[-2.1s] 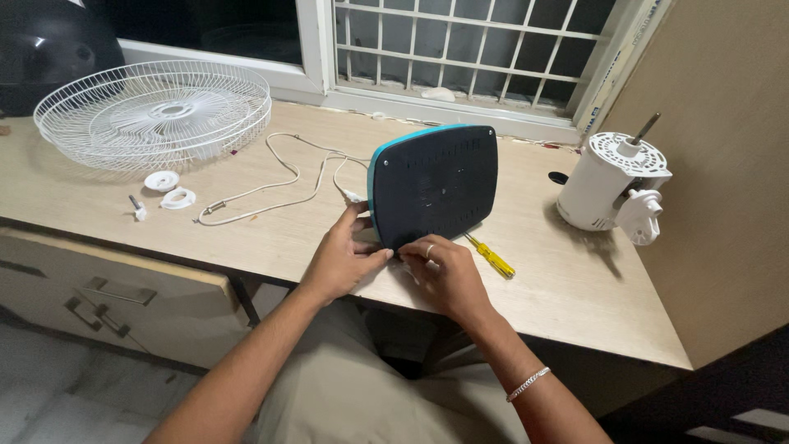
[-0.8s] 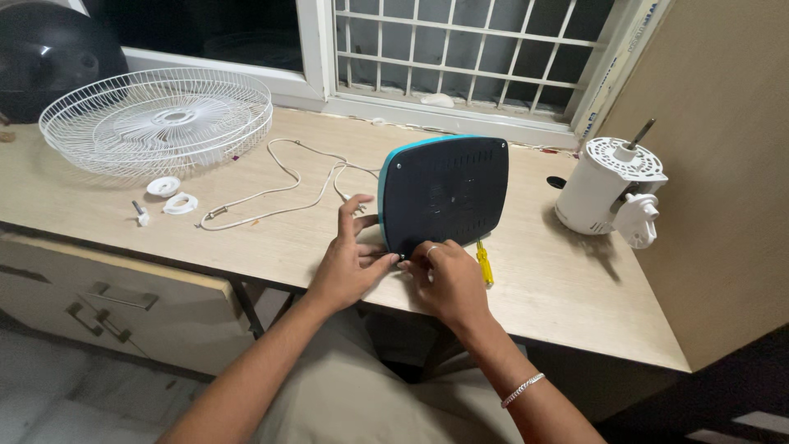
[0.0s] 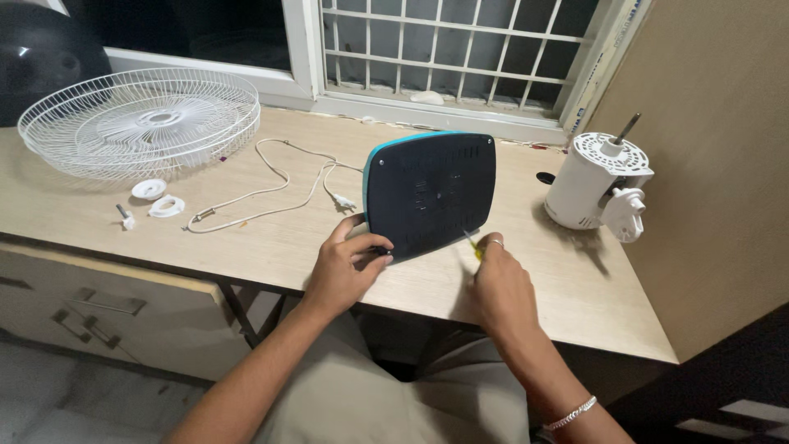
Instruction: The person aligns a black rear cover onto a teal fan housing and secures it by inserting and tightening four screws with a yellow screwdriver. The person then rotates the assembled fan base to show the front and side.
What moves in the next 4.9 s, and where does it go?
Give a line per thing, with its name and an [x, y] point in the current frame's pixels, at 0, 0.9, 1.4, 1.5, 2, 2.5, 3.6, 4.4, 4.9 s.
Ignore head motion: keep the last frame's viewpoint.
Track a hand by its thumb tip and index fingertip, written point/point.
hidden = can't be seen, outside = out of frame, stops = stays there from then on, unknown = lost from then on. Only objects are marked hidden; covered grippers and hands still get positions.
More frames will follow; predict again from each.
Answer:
yellow screwdriver: [478, 250] [413, 270] [411, 269] [412, 271] [415, 260] [414, 266] [411, 273] stops
left hand: [389, 259]/[390, 246] [382, 253]/[383, 241] [382, 252]/[384, 240] [382, 253]/[385, 240] [383, 253]/[386, 238] [382, 253]/[385, 239] [385, 255]/[388, 239] [382, 255]/[389, 241] [382, 254]/[368, 251]
right hand: [489, 267]/[488, 246] [406, 278]/[412, 264] [404, 275]/[412, 261] [405, 279]/[415, 261] [399, 263]/[414, 265] [403, 266]/[417, 267] [398, 276]/[409, 261] [396, 274]/[404, 260] [399, 269]/[402, 268]

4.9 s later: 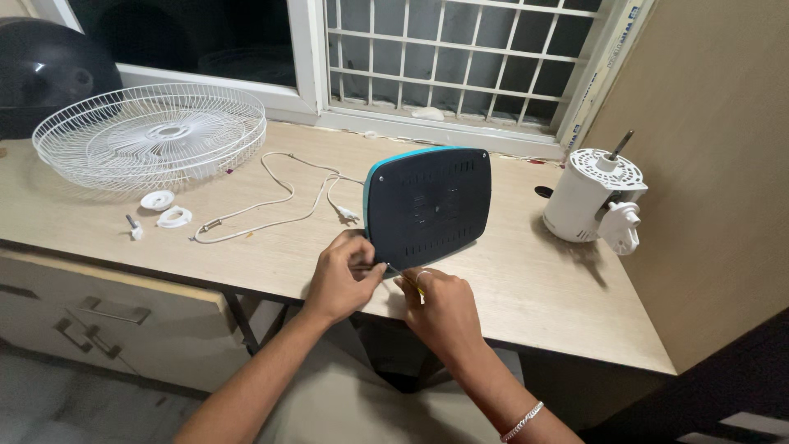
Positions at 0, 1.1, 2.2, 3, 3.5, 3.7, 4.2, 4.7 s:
teal fan base with black cover: [428, 207] [421, 207] [418, 205] [413, 204] [413, 207] [402, 206] [382, 204] [381, 203]
yellow screwdriver: [417, 285] [413, 282] [415, 283] [481, 252] [495, 248] [484, 251] [470, 256] [476, 257]
small silver screw: [388, 264] [389, 267] [389, 266] hidden hidden hidden [323, 245] [323, 245]
left hand: [384, 266]/[371, 264] [384, 250]/[371, 255] [382, 249]/[374, 266] [378, 253]/[358, 224] [358, 254]/[343, 217] [341, 249]/[322, 214] [344, 244]/[293, 215] [288, 214]/[263, 197]
right hand: [401, 281]/[404, 280] [404, 274]/[406, 283] [402, 271]/[407, 275] [460, 251]/[465, 258] [482, 243]/[477, 239] [470, 248]/[462, 246] [459, 259]/[461, 256] [478, 273]/[476, 247]

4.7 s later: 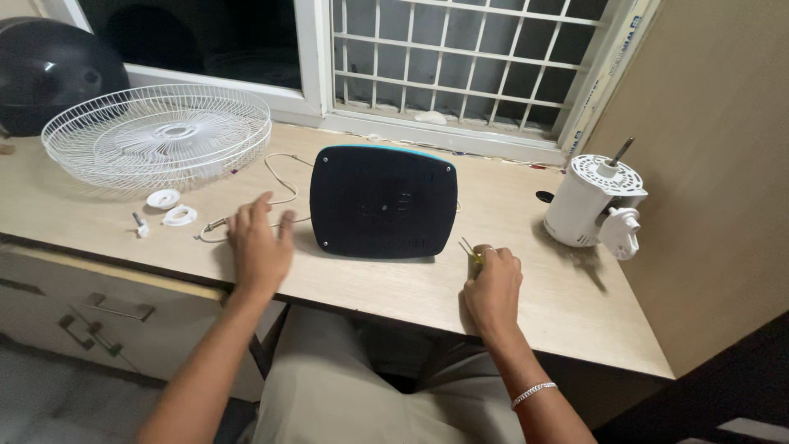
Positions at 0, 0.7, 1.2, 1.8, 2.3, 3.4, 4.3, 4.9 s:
teal fan base with black cover: [383, 202] [383, 202] [383, 202] [383, 202] [383, 202] [389, 193] [398, 197] [402, 197]
small silver screw: hidden hidden hidden hidden [420, 265] [435, 256] [420, 271] [417, 273]
left hand: [292, 213]/[268, 196] [206, 248]/[200, 238] [219, 248]/[211, 241] [379, 241]/[384, 236] [413, 265]/[411, 250] [368, 227]/[335, 200] [399, 264]/[386, 243] [402, 265]/[390, 246]
right hand: [478, 274]/[477, 248] [461, 250]/[463, 249] [453, 255]/[451, 250] [432, 271]/[431, 259] [440, 274]/[427, 261] [436, 271]/[433, 264] [426, 276]/[421, 268] [426, 280]/[420, 274]

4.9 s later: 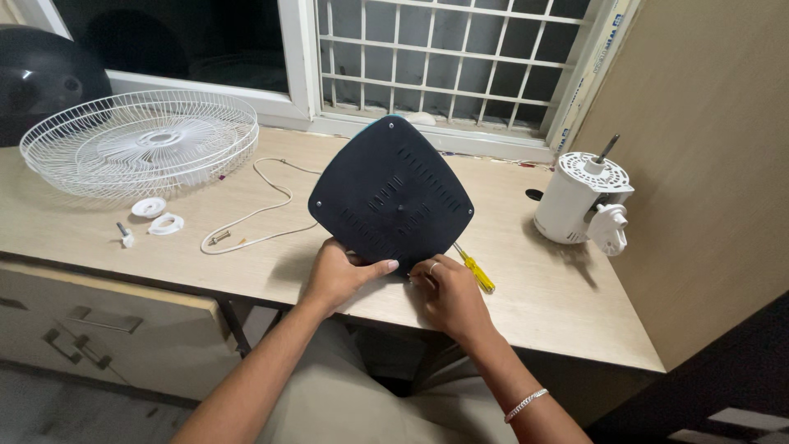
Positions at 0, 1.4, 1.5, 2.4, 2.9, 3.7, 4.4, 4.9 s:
teal fan base with black cover: [392, 197] [393, 198] [393, 198] [391, 197] [372, 190] [397, 194] stops
yellow screwdriver: [475, 268] [475, 268] [475, 268] [475, 268] [475, 268] [453, 263] [409, 285] [411, 285]
small silver screw: [409, 274] [411, 275] [411, 275] [408, 274] [385, 265] stops
left hand: [394, 267]/[381, 247] [395, 268]/[378, 247] [394, 267]/[379, 247] [395, 265]/[379, 246] [376, 250]/[346, 219] [378, 245]/[357, 224] [379, 257]/[368, 227] [380, 264]/[368, 227]
right hand: [418, 280]/[412, 275] [416, 281]/[415, 272] [415, 280]/[415, 272] [412, 279]/[419, 278] [445, 266]/[465, 241] [456, 262]/[463, 249] [398, 288]/[403, 278] [397, 288]/[405, 278]

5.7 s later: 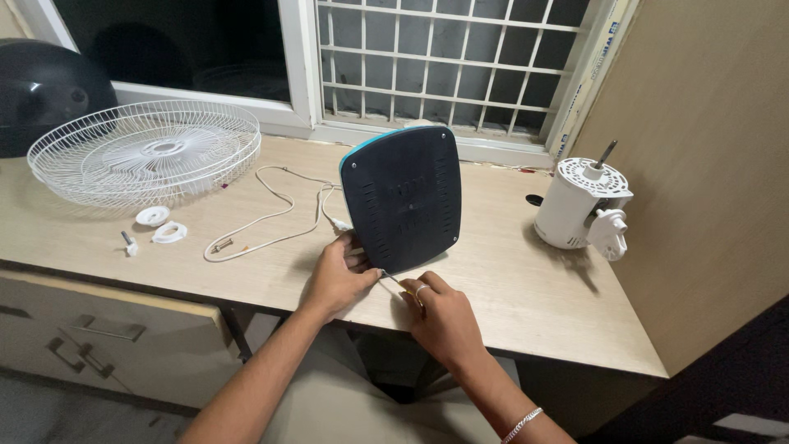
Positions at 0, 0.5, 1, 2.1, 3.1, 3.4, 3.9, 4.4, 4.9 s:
right hand: [410, 301]/[402, 283] [401, 302]/[405, 283] [398, 296]/[406, 280] [398, 298]/[407, 280] [403, 294]/[408, 283] [404, 294]/[406, 275] [404, 295]/[411, 272] [407, 296]/[411, 265] [402, 286]/[415, 281]

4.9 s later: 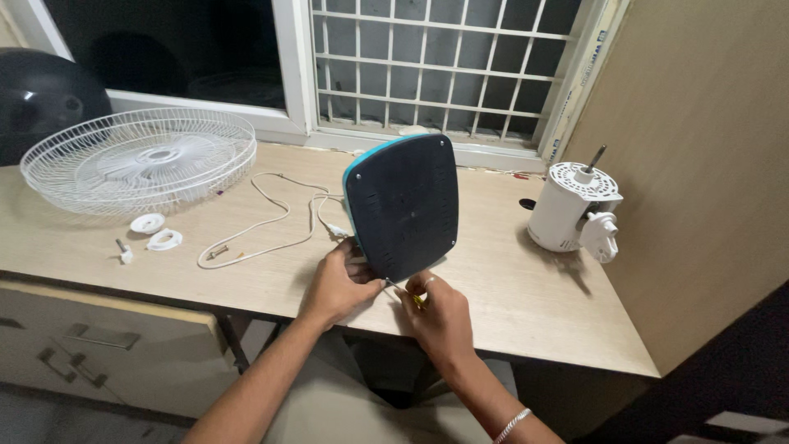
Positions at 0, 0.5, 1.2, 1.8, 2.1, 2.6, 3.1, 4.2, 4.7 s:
left hand: [382, 282]/[369, 244] [379, 280]/[369, 246] [384, 268]/[367, 252] [382, 266]/[366, 249] [383, 268]/[364, 250] [382, 266]/[365, 249] [382, 264]/[365, 247] [431, 297]/[436, 295] [427, 312]/[424, 311]

